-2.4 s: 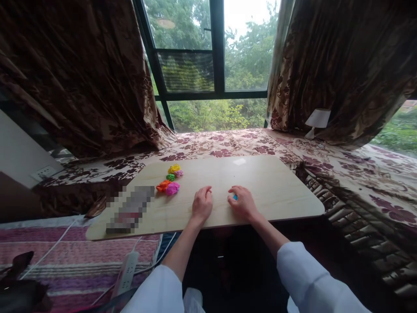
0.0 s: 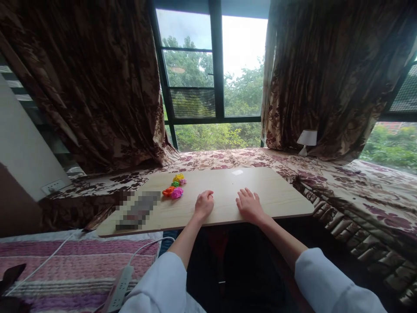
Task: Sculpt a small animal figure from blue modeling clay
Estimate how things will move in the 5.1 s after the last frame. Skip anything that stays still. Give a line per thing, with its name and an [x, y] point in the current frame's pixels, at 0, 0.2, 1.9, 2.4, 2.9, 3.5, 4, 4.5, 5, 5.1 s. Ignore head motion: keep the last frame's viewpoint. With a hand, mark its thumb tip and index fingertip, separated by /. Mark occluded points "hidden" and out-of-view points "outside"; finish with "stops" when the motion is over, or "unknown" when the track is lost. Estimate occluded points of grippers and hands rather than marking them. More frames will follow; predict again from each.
blue modeling clay lump: hidden hidden [240, 208] [238, 202] hidden hidden [237, 207] [219, 191] [220, 195] [220, 195]
right hand: [236, 201]/[236, 194] [224, 204]/[224, 198] [237, 203]/[237, 195] [237, 199]/[237, 193] [226, 196]/[227, 190] [226, 195]/[227, 187] [236, 204]/[234, 197] [222, 198]/[222, 187] [220, 201]/[220, 192] [220, 201]/[221, 191]

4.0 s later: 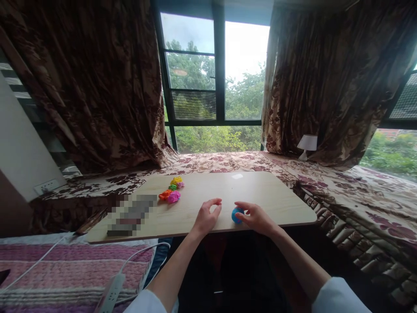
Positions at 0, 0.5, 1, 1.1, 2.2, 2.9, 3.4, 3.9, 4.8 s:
blue modeling clay lump: [237, 215] [218, 198] [219, 202] stops
right hand: [236, 212]/[234, 204] [221, 205]/[221, 193] [219, 208]/[220, 198] [219, 208]/[220, 197] [219, 208]/[220, 203] [220, 209]/[219, 200] [220, 206]/[219, 205] [220, 207]/[221, 199] [220, 208]/[221, 198]

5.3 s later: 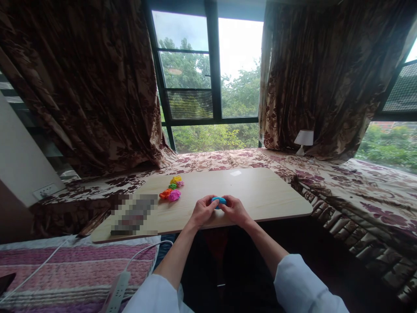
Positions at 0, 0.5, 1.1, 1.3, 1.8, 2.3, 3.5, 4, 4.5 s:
blue modeling clay lump: [219, 201] [219, 201] [218, 200] [217, 201] [217, 201] [217, 199] [203, 199] [205, 201] [199, 192]
left hand: [219, 200]/[220, 197] [219, 199]/[220, 195] [217, 199]/[218, 196] [215, 197]/[216, 194] [216, 199]/[217, 196] [214, 197]/[214, 193] [208, 196]/[207, 192] [212, 197]/[212, 194] [203, 190]/[200, 188]
right hand: [219, 203]/[219, 201] [219, 207]/[219, 194] [218, 203]/[217, 200] [215, 208]/[218, 192] [217, 202]/[217, 199] [221, 198]/[221, 194] [230, 192]/[231, 190] [226, 196]/[226, 193] [224, 196]/[224, 196]

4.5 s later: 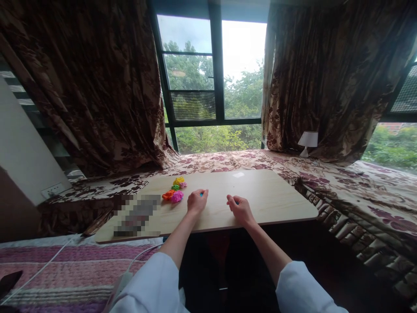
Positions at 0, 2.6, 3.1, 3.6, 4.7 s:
blue modeling clay lump: [202, 194] [188, 208] stops
left hand: [206, 192]/[203, 189] [219, 208]/[218, 202] stops
right hand: [227, 199]/[227, 198] [236, 200]/[237, 194] [223, 202]/[226, 195] [229, 215]/[227, 205] [239, 207]/[239, 199]

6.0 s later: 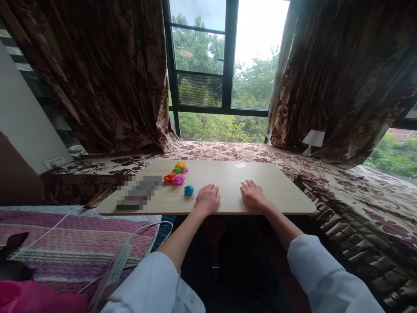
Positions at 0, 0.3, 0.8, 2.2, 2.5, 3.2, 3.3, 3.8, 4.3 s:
right hand: [241, 192]/[242, 185] [228, 198]/[228, 190] [237, 201]/[235, 191] [238, 186]/[239, 181] [247, 189]/[249, 182] [247, 185]/[250, 178] [247, 192]/[248, 186] [244, 185]/[247, 177] [235, 190]/[237, 183]

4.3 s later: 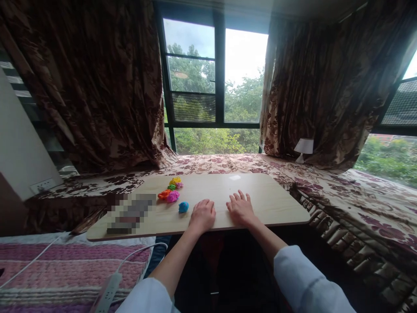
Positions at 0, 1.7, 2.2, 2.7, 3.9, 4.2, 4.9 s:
right hand: [229, 204]/[231, 197] [235, 199]/[237, 193] [226, 206]/[228, 198] [243, 211]/[243, 201] [242, 203]/[244, 197] [229, 208]/[230, 201] [234, 215]/[233, 204]

